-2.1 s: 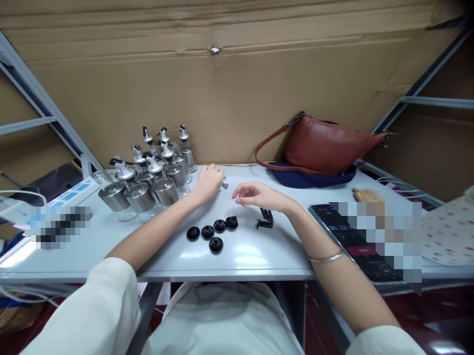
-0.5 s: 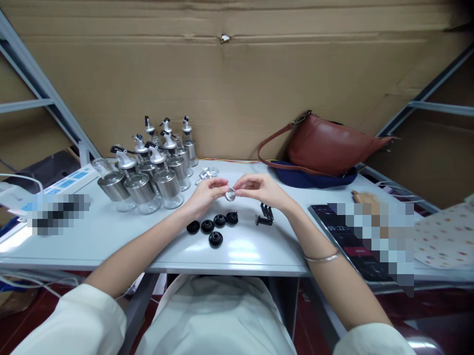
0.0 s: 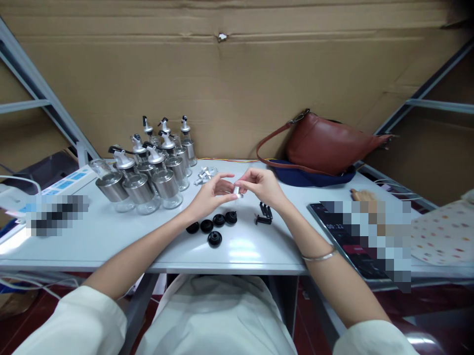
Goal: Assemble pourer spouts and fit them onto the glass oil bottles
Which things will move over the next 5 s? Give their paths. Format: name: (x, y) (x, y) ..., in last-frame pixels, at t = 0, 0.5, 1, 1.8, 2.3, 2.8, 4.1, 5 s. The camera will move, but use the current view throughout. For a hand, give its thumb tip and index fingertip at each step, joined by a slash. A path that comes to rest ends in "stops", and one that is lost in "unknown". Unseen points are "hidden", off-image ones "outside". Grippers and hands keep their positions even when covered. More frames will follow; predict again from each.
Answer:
small black spout cap: hidden (262, 187) (262, 185) (251, 175) (244, 179) stops
right hand: (232, 184)/(241, 185) (261, 168)/(261, 171) (267, 188)/(264, 187) (251, 178)/(250, 176) (244, 182)/(249, 181) (246, 180)/(243, 177) (244, 175)/(245, 185) (244, 176)/(247, 188)

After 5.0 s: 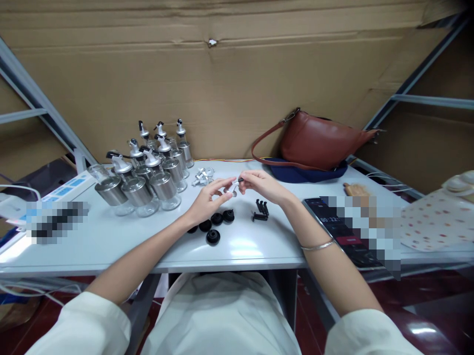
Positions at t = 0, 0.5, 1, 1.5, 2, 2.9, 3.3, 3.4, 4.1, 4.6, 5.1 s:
left hand: (233, 194)/(239, 179) (232, 191)/(235, 176) (233, 193)/(235, 177) (231, 191)/(233, 176) (231, 190)/(234, 174) (231, 190)/(235, 175) (233, 193)/(237, 178) (231, 191)/(236, 177) (231, 190)/(234, 176) (233, 193)/(236, 180) (234, 193)/(227, 167)
right hand: (238, 175)/(242, 187) (238, 176)/(242, 185) (237, 174)/(243, 186) (237, 179)/(240, 183) (236, 182)/(242, 179) (237, 180)/(239, 179) (238, 178)/(243, 179) (238, 177)/(242, 177) (238, 179)/(241, 180) (238, 183)/(241, 183) (243, 185)/(232, 183)

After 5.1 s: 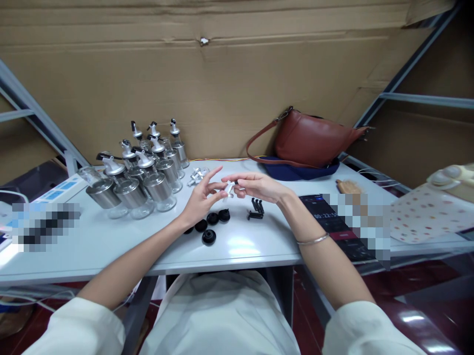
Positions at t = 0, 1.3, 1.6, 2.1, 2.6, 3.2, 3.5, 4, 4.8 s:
silver pourer spout body: (230, 188) (229, 186) (223, 185) (219, 185) (227, 192) (229, 189) (227, 188) (226, 186) (236, 172)
small black spout cap: hidden (230, 177) (221, 176) (220, 179) (229, 185) (229, 181) (227, 180) (225, 178) hidden
black spout lever: (254, 201) (254, 201) (254, 201) (241, 184) (234, 190) (232, 186) (230, 184) (228, 183) (243, 169)
left hand: (229, 193)/(222, 167) (227, 188)/(224, 179) (222, 186)/(220, 178) (226, 189)/(221, 182) (233, 198)/(227, 174) (230, 192)/(232, 178) (228, 191)/(230, 182) (224, 188)/(225, 179) (197, 175)/(200, 169)
right hand: (238, 184)/(227, 183) (232, 176)/(230, 181) (249, 195)/(252, 195) (239, 181)/(242, 181) (228, 183)/(234, 183) (232, 187)/(232, 181) (231, 192)/(233, 181) (228, 189)/(230, 179) (230, 180)/(247, 166)

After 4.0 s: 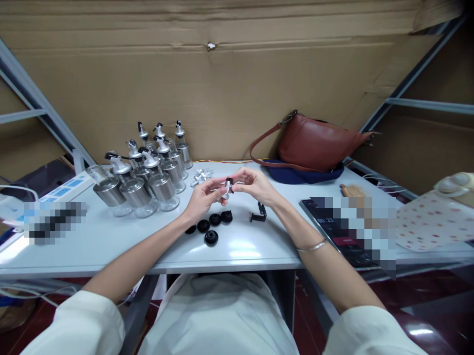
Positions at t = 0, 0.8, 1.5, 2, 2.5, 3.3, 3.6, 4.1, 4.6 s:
silver pourer spout body: (228, 187) (238, 174) (244, 174) (248, 170) (236, 178) (232, 182) (228, 182) (218, 187) (221, 185)
black spout lever: (231, 184) (246, 171) (253, 174) (257, 165) (247, 172) (241, 174) (238, 176) (234, 180) (229, 183)
round black stopper base: (227, 217) (227, 217) (227, 217) (227, 213) (218, 179) (224, 185) (220, 182) (213, 186) (217, 184)
left hand: (227, 189)/(228, 181) (200, 176)/(203, 170) (232, 209)/(235, 209) (231, 208)/(230, 212) (215, 179)/(214, 179) (225, 191)/(221, 184) (220, 183)/(219, 178) (217, 180)/(211, 188) (219, 183)/(218, 181)
right hand: (231, 190)/(232, 180) (233, 181)/(250, 168) (236, 177)/(252, 174) (245, 161)/(251, 168) (235, 169)/(242, 176) (233, 172)/(236, 180) (227, 180)/(232, 189) (224, 190)/(222, 192) (224, 185)/(226, 193)

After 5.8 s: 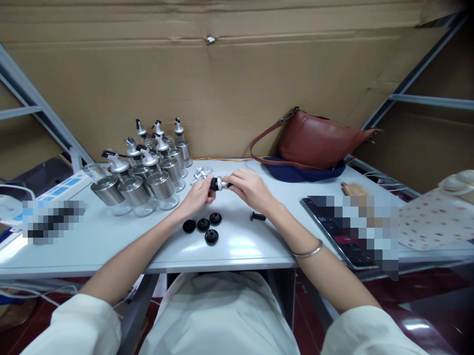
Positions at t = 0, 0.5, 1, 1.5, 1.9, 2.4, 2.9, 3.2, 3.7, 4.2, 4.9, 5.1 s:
black spout lever: (228, 184) (238, 187) (233, 179) (228, 186) (238, 190) (232, 181) (230, 182) (236, 190) (230, 179) (232, 183) (235, 190) (236, 190)
round black stopper base: (214, 184) (224, 181) (218, 180) (215, 185) (223, 185) (217, 183) (217, 183) (222, 184) (218, 182) (209, 189) (222, 185) (218, 181)
left hand: (216, 172)/(213, 194) (221, 186)/(225, 183) (219, 180)/(218, 177) (221, 179)/(216, 187) (222, 189)/(226, 185) (222, 184)/(220, 185) (223, 179)/(218, 185) (222, 187)/(223, 184) (218, 181)/(218, 183) (217, 182)/(210, 190) (221, 186)/(224, 184) (217, 176)/(218, 185)
right hand: (225, 185)/(223, 185) (227, 178)/(232, 192) (224, 181)/(229, 191) (224, 185)/(223, 185) (227, 184)/(231, 192) (223, 183)/(227, 188) (224, 184)/(223, 185) (226, 180)/(230, 191) (222, 183)/(226, 187) (224, 188)/(217, 190) (225, 181)/(231, 190) (225, 178)/(228, 183)

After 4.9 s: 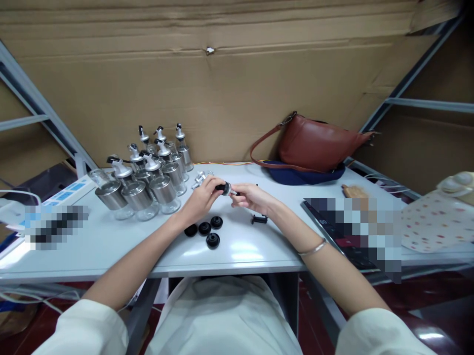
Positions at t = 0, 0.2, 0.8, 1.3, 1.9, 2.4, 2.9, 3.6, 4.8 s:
silver pourer spout body: (229, 189) (224, 184) (232, 189) (216, 190) (221, 188) (226, 186) (228, 185) (231, 189) (224, 185)
black spout lever: (236, 193) (237, 193) (241, 193) (225, 191) (232, 184) (239, 182) (236, 180) (240, 192) (236, 182)
round black stopper base: (224, 188) (219, 185) (226, 188) (211, 191) (217, 190) (222, 187) (223, 185) (225, 190) (220, 185)
left hand: (222, 190)/(225, 187) (219, 180)/(220, 189) (225, 192)/(225, 189) (218, 179)/(214, 194) (219, 180)/(218, 195) (223, 184)/(224, 187) (223, 187)/(222, 182) (225, 194)/(229, 190) (222, 187)/(223, 182)
right hand: (226, 185)/(232, 194) (226, 182)/(229, 187) (227, 184)/(234, 194) (223, 192)/(220, 193) (223, 188)/(226, 190) (227, 184)/(233, 190) (228, 183)/(232, 188) (228, 184)/(235, 194) (226, 184)/(232, 192)

